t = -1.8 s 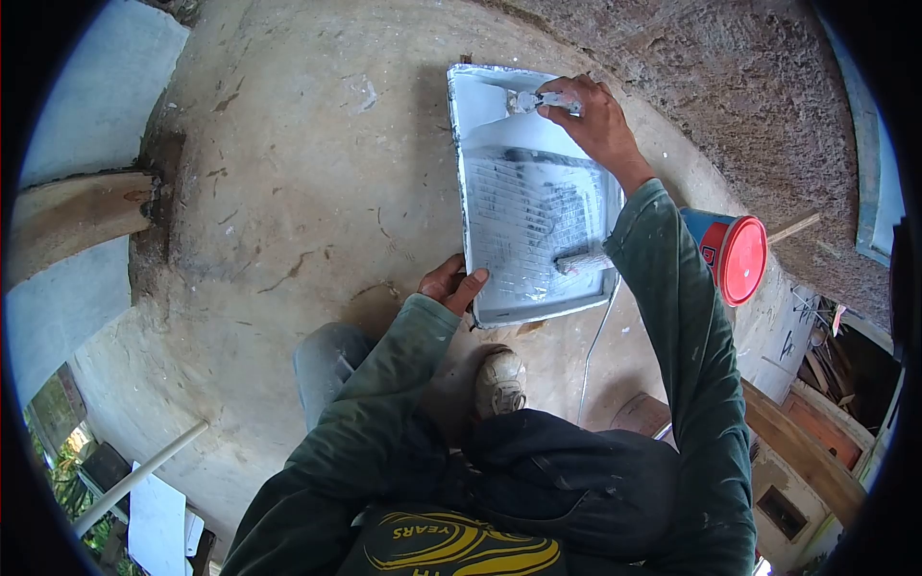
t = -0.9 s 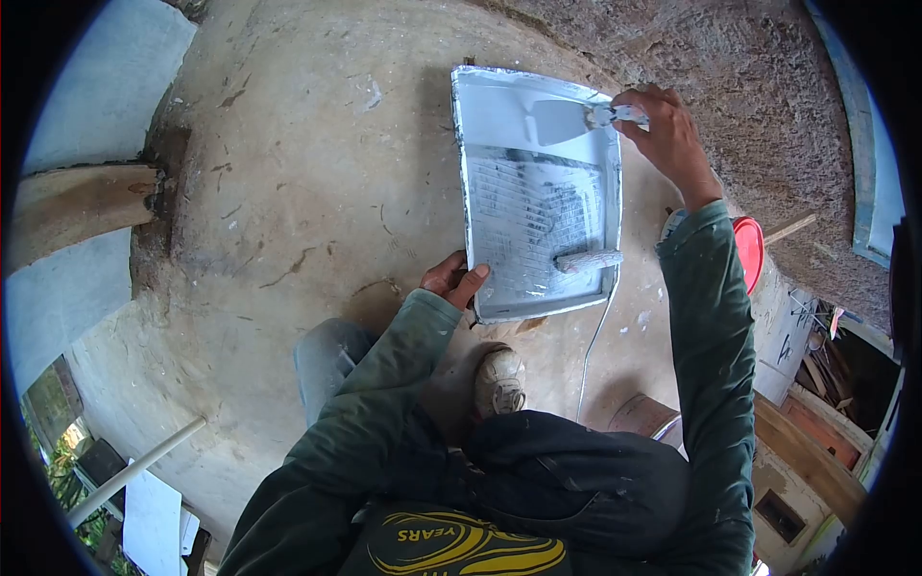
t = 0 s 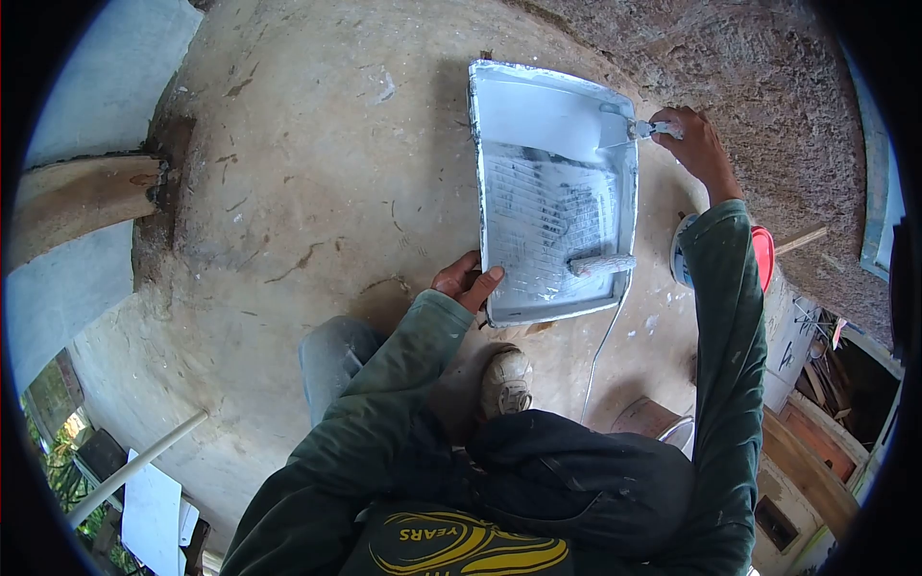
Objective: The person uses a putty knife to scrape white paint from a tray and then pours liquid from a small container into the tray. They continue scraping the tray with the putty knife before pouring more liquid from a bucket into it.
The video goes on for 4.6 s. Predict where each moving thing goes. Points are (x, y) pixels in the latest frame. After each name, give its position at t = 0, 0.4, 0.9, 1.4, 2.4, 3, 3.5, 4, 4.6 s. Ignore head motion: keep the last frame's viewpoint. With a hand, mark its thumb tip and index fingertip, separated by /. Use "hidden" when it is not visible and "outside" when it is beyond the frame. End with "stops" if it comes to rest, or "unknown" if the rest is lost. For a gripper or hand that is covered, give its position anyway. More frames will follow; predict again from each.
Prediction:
paint-covered putty knife: (638, 130) (597, 122) (553, 112) (542, 103) (647, 129) (636, 128) (599, 117) (555, 106) (541, 99)
right hand: (661, 137)/(658, 120) (619, 130)/(618, 111) (577, 119)/(577, 100) (570, 111)/(569, 93) (675, 132)/(675, 116) (655, 135)/(656, 119) (619, 125)/(618, 107) (575, 113)/(574, 96) (567, 105)/(566, 87)

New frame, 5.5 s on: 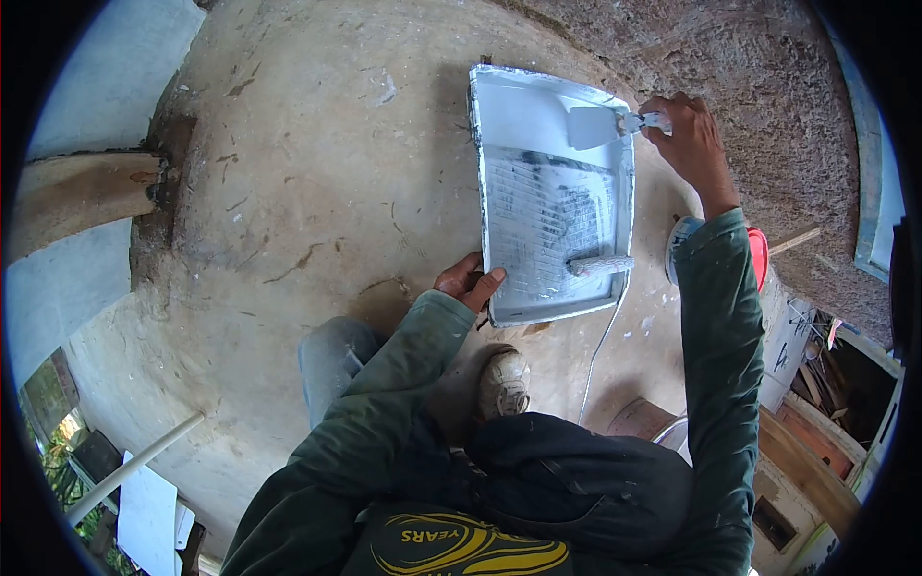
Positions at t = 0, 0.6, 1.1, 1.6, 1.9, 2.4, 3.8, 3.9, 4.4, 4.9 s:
paint-covered putty knife: (625, 124) (638, 128) (595, 123) (552, 110) (538, 104) (559, 104) (574, 125) (561, 123) (549, 116) (640, 123)
right hand: (652, 129)/(651, 109) (659, 135)/(659, 120) (613, 130)/(613, 111) (572, 116)/(573, 101) (561, 110)/(560, 95) (587, 111)/(586, 92) (594, 135)/(593, 118) (581, 132)/(580, 115) (572, 126)/(571, 109) (672, 131)/(670, 111)

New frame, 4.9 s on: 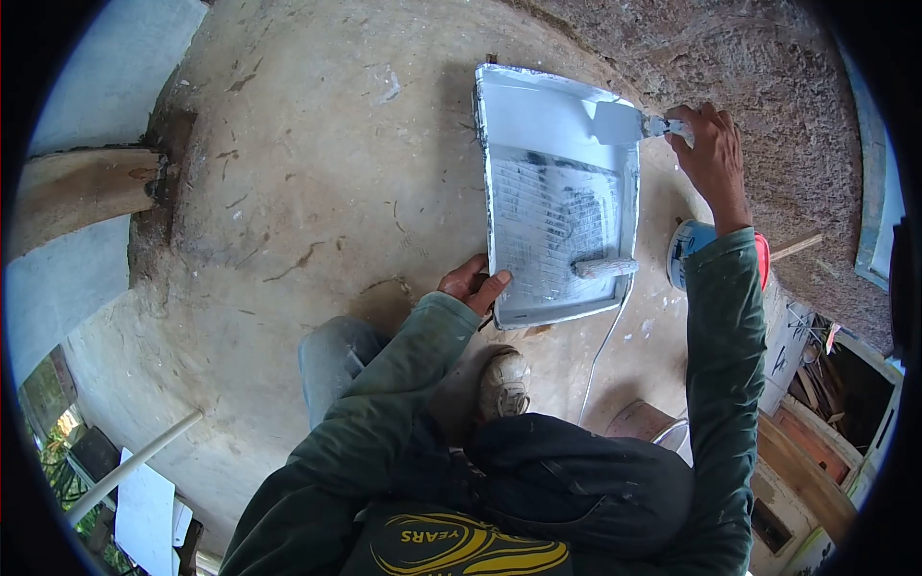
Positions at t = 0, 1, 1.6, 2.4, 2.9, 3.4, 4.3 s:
paint-covered putty knife: (647, 127) (559, 123) (561, 118) (655, 115) (635, 141) (629, 190) (615, 149)
right hand: (679, 135)/(677, 116) (581, 132)/(582, 112) (582, 130)/(583, 113) (693, 144)/(695, 112) (662, 169)/(668, 143) (651, 211)/(661, 202) (623, 170)/(637, 156)

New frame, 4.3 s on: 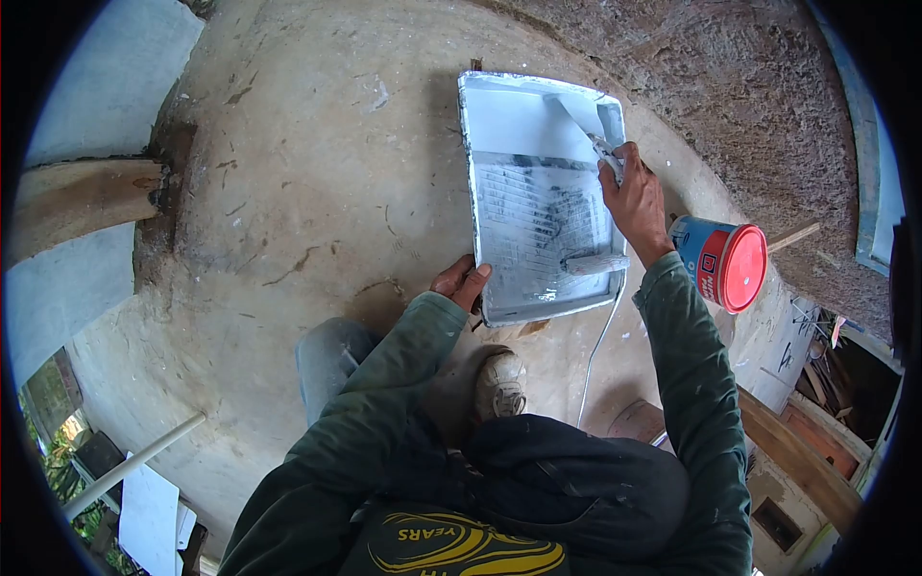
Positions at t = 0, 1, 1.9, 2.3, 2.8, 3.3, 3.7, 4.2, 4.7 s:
paint-covered putty knife: (599, 145) (554, 157) (561, 189) (535, 153) (549, 137) (532, 186) (519, 144) (564, 147) (628, 129)
right hand: (608, 166)/(622, 151) (567, 180)/(581, 165) (582, 209)/(595, 191) (547, 174)/(561, 156) (562, 159)/(580, 144) (546, 203)/(558, 180) (529, 165)/(542, 136) (585, 167)/(598, 147) (655, 132)/(648, 115)

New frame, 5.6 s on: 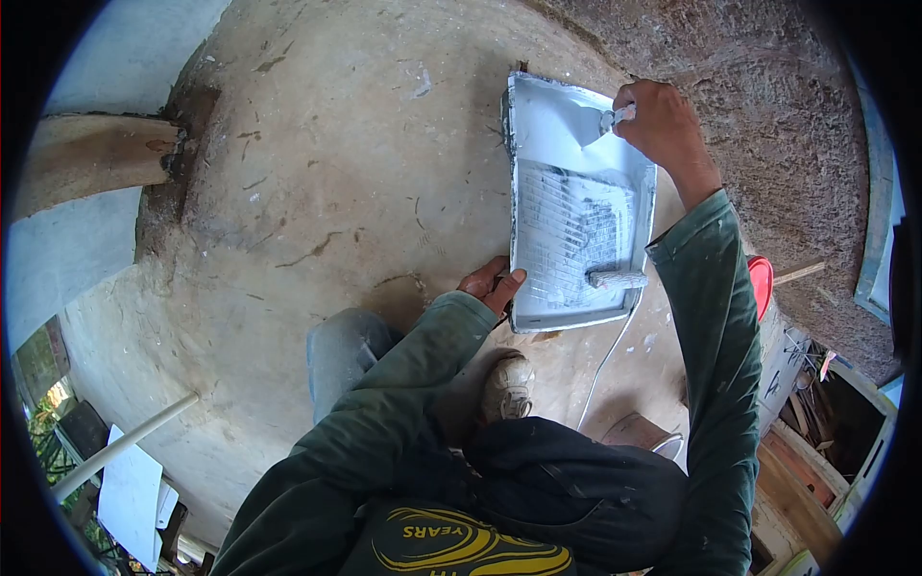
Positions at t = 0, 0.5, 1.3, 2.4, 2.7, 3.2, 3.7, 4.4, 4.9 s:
paint-covered putty knife: (608, 121) (570, 108) (577, 116) (615, 128) (576, 113) (569, 112) (665, 147) (602, 121) (560, 109)
right hand: (630, 124)/(624, 107) (600, 106)/(591, 91) (608, 127)/(603, 102) (639, 130)/(632, 109) (604, 109)/(595, 93) (597, 121)/(594, 95) (687, 153)/(684, 135) (626, 123)/(618, 106) (588, 108)/(579, 92)

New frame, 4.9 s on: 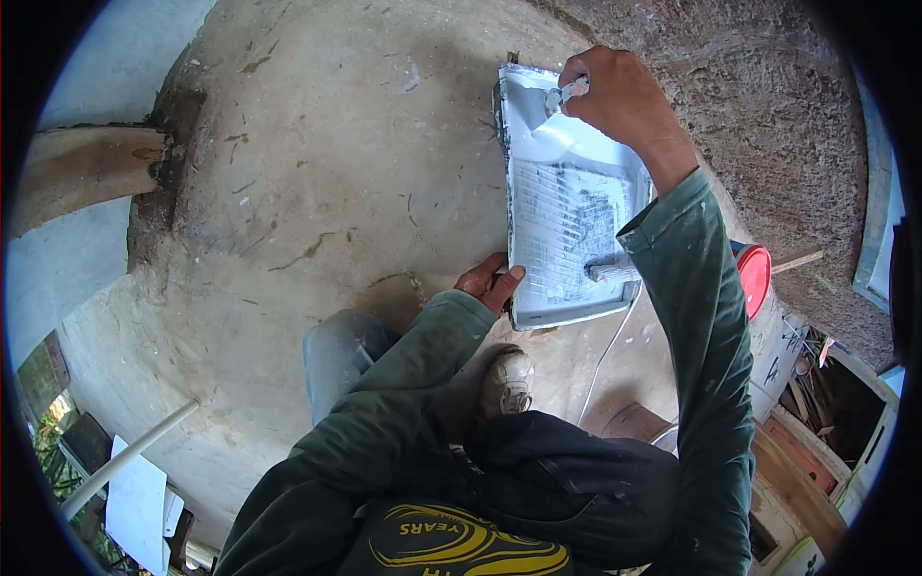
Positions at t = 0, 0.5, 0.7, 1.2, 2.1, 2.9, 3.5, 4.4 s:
paint-covered putty knife: (553, 101) (564, 108) (636, 128) (654, 144) (677, 137) (673, 140) (657, 133) (624, 126)
left hand: (523, 264)/(526, 262) (523, 264)/(522, 259) (524, 267)/(523, 260) (516, 267)/(512, 259) (492, 276)/(499, 280) (490, 271)/(493, 272) (493, 268)/(496, 273) (502, 271)/(508, 277)
right hand: (583, 99)/(572, 82) (598, 117)/(596, 93) (661, 139)/(662, 116) (675, 149)/(686, 149) (676, 143)/(689, 137) (674, 141)/(686, 137) (659, 130)/(674, 126) (631, 122)/(647, 120)

